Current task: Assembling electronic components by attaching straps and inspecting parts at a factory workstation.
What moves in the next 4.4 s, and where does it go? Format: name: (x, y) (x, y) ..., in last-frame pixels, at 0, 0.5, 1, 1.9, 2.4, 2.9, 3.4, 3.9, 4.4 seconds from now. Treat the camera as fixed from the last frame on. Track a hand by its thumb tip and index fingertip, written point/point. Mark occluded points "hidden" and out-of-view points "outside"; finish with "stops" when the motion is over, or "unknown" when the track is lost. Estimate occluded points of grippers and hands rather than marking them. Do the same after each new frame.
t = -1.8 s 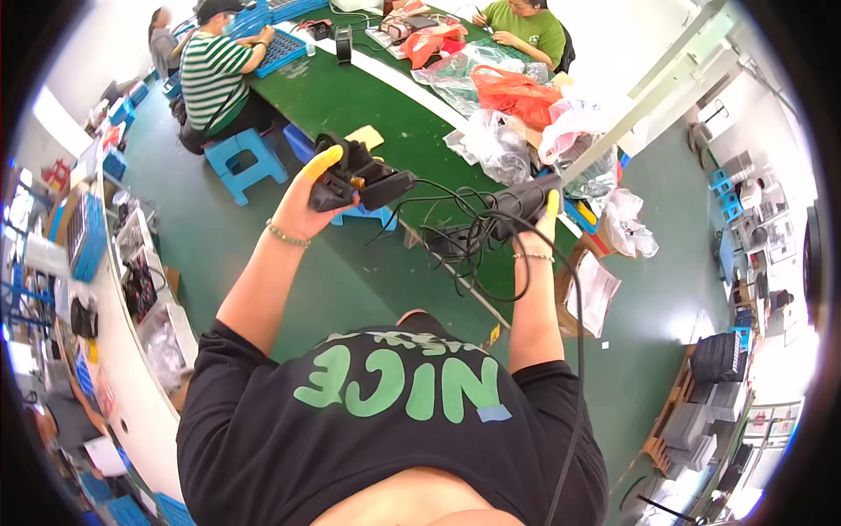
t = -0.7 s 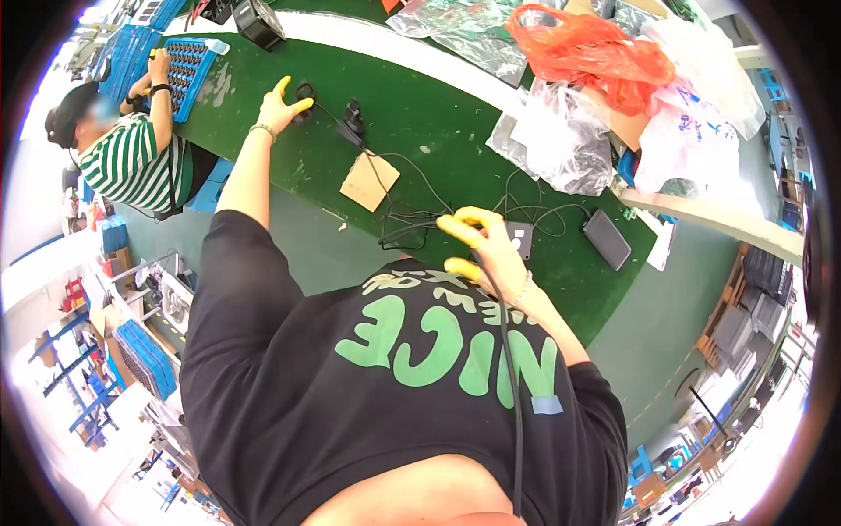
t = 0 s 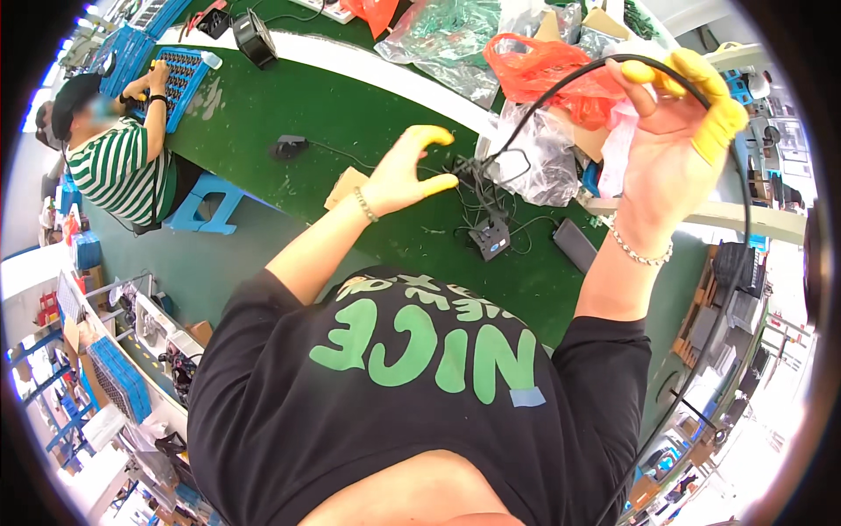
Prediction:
black wrist camera with strap: (289, 146) (339, 155) (393, 167) (423, 137) (384, 154) (341, 175) (354, 165) (366, 156) (396, 118)
black wrist camera with strap: (473, 171) (475, 154) (476, 140) (473, 183) (475, 187) (475, 187) (475, 187) (428, 163) hidden
small black box with fan vent: (490, 238) (510, 242) (520, 244) (517, 255) (497, 263) (497, 263) (534, 232) (571, 201) (489, 256)
tangled black cables: (497, 171) (484, 199) (478, 213) (501, 225) (465, 249) (472, 235) (456, 219) (506, 166) (477, 195)
left hand: (455, 184)/(459, 150) (300, 110)/(310, 103) (325, 234)/(348, 215) (432, 117)/(435, 103) (409, 219)/(409, 201) (432, 200)/(432, 195) (419, 206)/(426, 199) (361, 139)/(353, 131) (417, 88)/(426, 28)

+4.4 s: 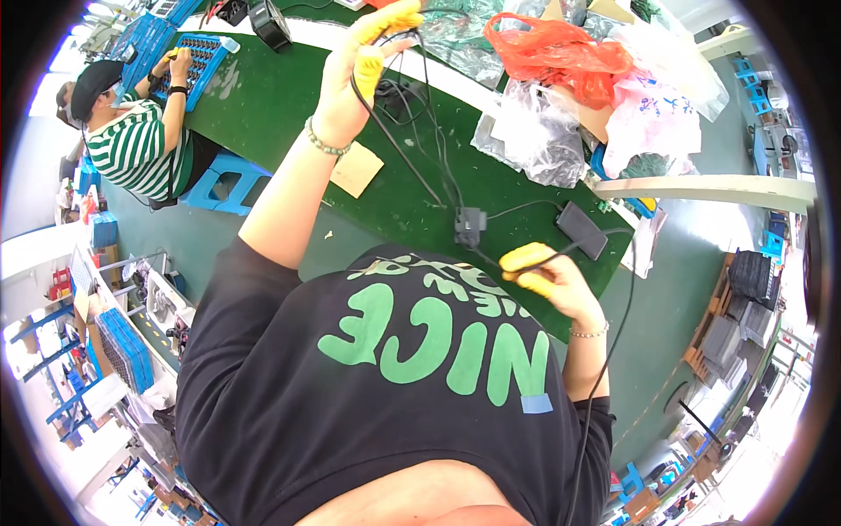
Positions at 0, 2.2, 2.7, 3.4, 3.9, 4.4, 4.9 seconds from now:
black wrist camera with strap: (390, 97) (478, 200) (486, 212) (435, 250) (333, 213) (441, 166) (417, 178)
small black box with fan vent: (469, 226) (441, 225) (441, 225) (441, 233) (441, 238) (432, 239) (432, 239)
tangled black cables: (440, 151) (375, 140) (375, 140) (375, 140) (352, 146) (410, 165) (398, 157)
left hand: (370, 51)/(392, 4) (241, 175)/(225, 171) (378, 219)/(387, 201) (375, 213)/(403, 220) (348, 245)/(364, 245) (433, 225)/(441, 218) (407, 231)/(417, 225)
right hand: (526, 274)/(516, 264) (470, 151)/(465, 135) (494, 197)/(495, 193) (402, 217)/(412, 232) (417, 221)/(421, 214) (445, 229)/(437, 232) (437, 211)/(425, 209)

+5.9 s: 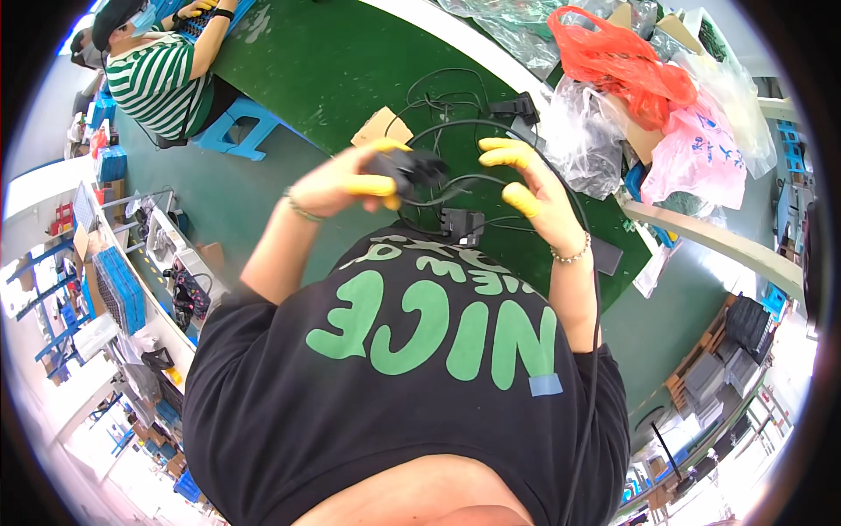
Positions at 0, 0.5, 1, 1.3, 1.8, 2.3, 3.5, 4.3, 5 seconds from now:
black wrist camera with strap: (407, 171) (67, 132) hidden (148, 16) (561, 206) (560, 207) (575, 117) (409, 89) (514, 255)
small black box with fan vent: (460, 225) (465, 227) (535, 292) (557, 317) stops
tangled black cables: (453, 121) (455, 128) (492, 174) (480, 198) (487, 224) stops
left hand: (391, 180)/(408, 156) (63, 146)/(73, 120) unknown
right hand: (495, 193)/(485, 172) (460, 242)/(463, 210) (538, 280)/(550, 277) (587, 294)/(594, 287) (562, 262)/(605, 164) (572, 230)/(602, 175) (627, 184)/(615, 116) (591, 325)/(591, 318) (512, 285)/(506, 262)

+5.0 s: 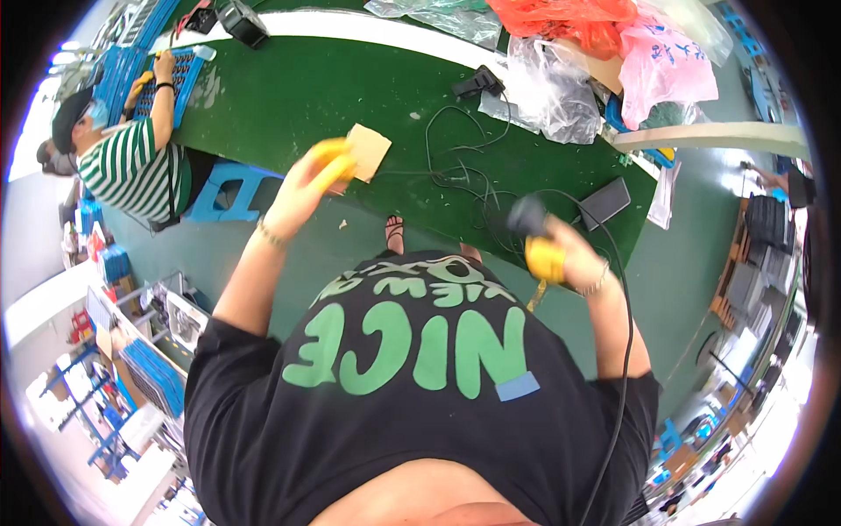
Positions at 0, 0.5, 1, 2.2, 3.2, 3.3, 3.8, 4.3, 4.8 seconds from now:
black wrist camera with strap: (526, 221) hidden hidden (476, 142) (475, 121) (474, 121) (456, 153) (480, 151) (441, 109)
left hand: (342, 163)/(350, 148) (288, 370)/(283, 362) (254, 405)/(245, 394) (471, 197)/(459, 123) (452, 164)/(451, 110) (435, 152)/(427, 106) (450, 155)/(453, 121) (467, 172)/(465, 147) (410, 99)/(417, 80)
right hand: (534, 250)/(520, 230) (510, 396)/(510, 388) (525, 397)/(515, 390) (498, 166)/(505, 127) (490, 92)/(460, 86) (487, 92)/(459, 87) (478, 140)/(479, 94) (508, 75)/(507, 76) (495, 79)/(486, 81)

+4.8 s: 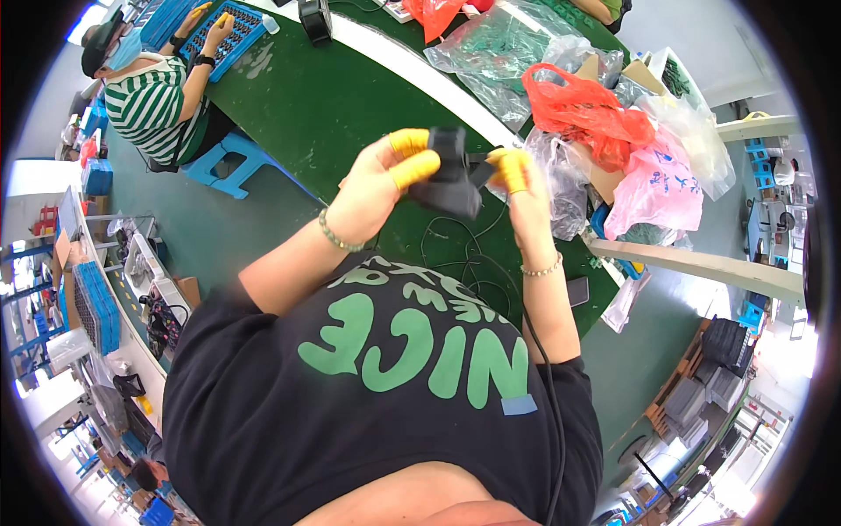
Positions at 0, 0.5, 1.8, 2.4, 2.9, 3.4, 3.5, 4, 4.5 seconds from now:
black wrist camera with strap: (449, 178) (458, 175) (495, 180) (496, 183) (476, 193) (473, 182) (469, 179) (490, 155) (479, 142)
left hand: (430, 163)/(441, 148) (424, 141)/(449, 126) (460, 188)/(488, 181) (495, 161)/(529, 112) (528, 156)/(534, 66) (558, 91)/(567, 59) (555, 77)/(568, 63) (526, 125)/(542, 118) (507, 117)/(530, 112)
right hand: (503, 166)/(494, 165) (455, 218)/(490, 159) (479, 198)/(506, 173) (469, 210)/(512, 184) (455, 219)/(504, 190) (455, 207)/(503, 178) (453, 209)/(501, 181) (481, 177)/(516, 154) (457, 179)/(468, 168)

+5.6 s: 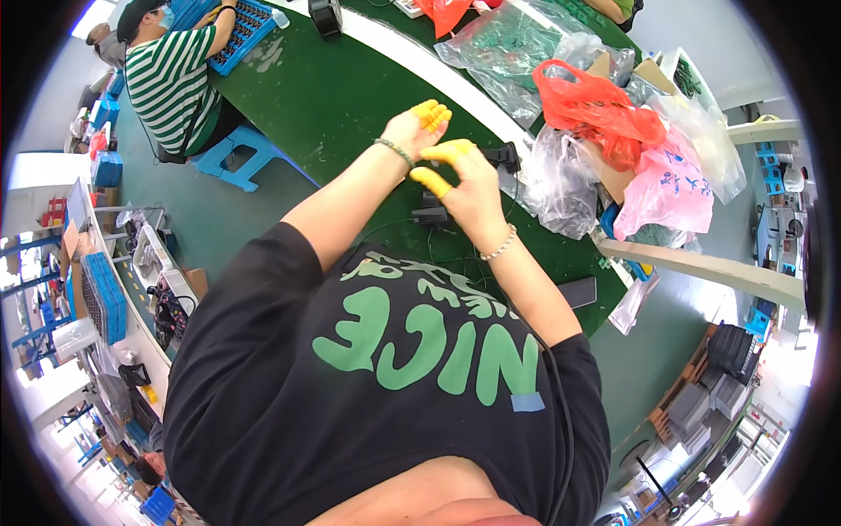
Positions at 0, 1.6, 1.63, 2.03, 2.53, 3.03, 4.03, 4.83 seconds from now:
left hand: (425, 105)/(438, 103) (312, 306)/(315, 307) (315, 307)/(317, 308) (453, 202)/(460, 181) (390, 209)/(393, 199) (376, 239)/(370, 229) (384, 214)/(390, 211) (418, 212)/(423, 212)
right hand: (426, 173)/(434, 157) (449, 197)/(446, 186) (448, 198)/(444, 187) (498, 157)/(462, 167) (519, 366)/(512, 366) (485, 351)/(478, 348) (480, 355)/(473, 354) (511, 224)/(509, 217)

